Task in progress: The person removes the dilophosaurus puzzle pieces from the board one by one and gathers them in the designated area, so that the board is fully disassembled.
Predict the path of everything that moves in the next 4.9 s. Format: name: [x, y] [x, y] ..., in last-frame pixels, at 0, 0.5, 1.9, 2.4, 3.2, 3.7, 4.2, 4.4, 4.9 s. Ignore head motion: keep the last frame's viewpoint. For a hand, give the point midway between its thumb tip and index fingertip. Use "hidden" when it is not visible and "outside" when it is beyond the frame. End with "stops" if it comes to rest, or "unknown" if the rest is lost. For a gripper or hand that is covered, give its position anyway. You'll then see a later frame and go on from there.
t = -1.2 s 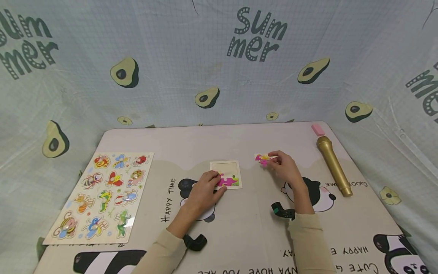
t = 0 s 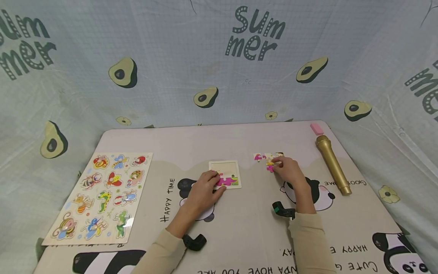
left hand: [220, 182] [220, 182] [211, 177] stops
right hand: [270, 164] [270, 165] [237, 164] [222, 173] [219, 176] [218, 177] [218, 176] stops

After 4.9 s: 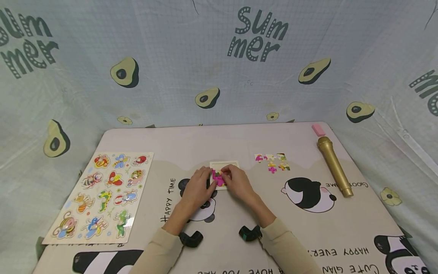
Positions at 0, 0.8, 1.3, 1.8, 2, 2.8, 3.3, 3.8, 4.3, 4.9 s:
pink and green edge jigsaw piece: [217, 174] [222, 170] [234, 164] [247, 160] [252, 161] [261, 165] stops
right hand: [219, 174] [224, 169] [236, 163] [250, 160] [255, 160] [263, 164] [263, 165] [261, 168] [259, 164] [245, 167]

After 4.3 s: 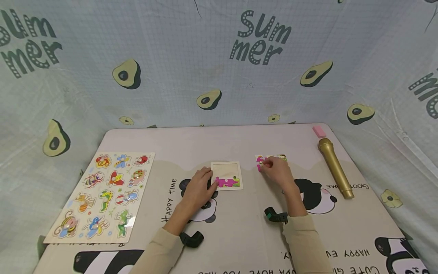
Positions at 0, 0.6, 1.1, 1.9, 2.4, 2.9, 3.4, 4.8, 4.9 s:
green corner jigsaw piece: [236, 182] [236, 182] [236, 181] [235, 180] [235, 180] [235, 180] [234, 179] [246, 172] [248, 171]
left hand: [212, 177] [213, 177] [220, 182] [224, 187] stops
right hand: [260, 166] [245, 168] [234, 176] [231, 183] [232, 183] [232, 183] [231, 180] [245, 171] [246, 171]

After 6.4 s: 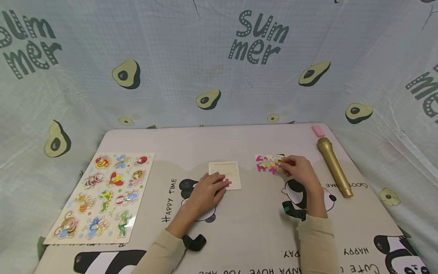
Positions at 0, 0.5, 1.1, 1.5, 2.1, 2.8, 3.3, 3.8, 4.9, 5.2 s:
green corner jigsaw piece: [279, 164] [288, 174] [289, 178] [289, 179] hidden hidden [290, 179] stops
left hand: [225, 186] [225, 187] [224, 187] [224, 187] [223, 186] [219, 184] [219, 184] [217, 183] stops
right hand: [278, 164] [287, 172] [288, 177] [289, 178] [280, 167] [256, 165] [243, 169] [231, 175] [223, 184] [223, 184]

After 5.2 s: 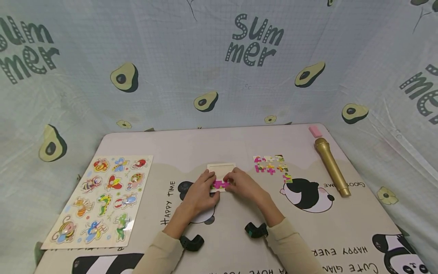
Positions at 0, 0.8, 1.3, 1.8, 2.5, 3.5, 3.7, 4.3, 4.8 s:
magenta jigsaw piece: [224, 184] [224, 183] [224, 183] [230, 178] [248, 171] [272, 175] stops
right hand: [222, 185] [223, 183] [224, 182] [230, 177] [249, 169] [273, 173] stops

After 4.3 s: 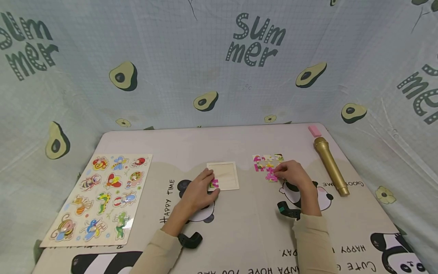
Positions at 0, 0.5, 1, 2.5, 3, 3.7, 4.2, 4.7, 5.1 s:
pink and green corner jigsaw piece: [214, 183] [214, 183] [214, 183] [213, 182] [214, 181] [235, 172] [251, 167] [259, 170] [260, 175]
right hand: [271, 174] [271, 173] [246, 169] [214, 181] [215, 180] [234, 170] [250, 166] [259, 168] [259, 172]

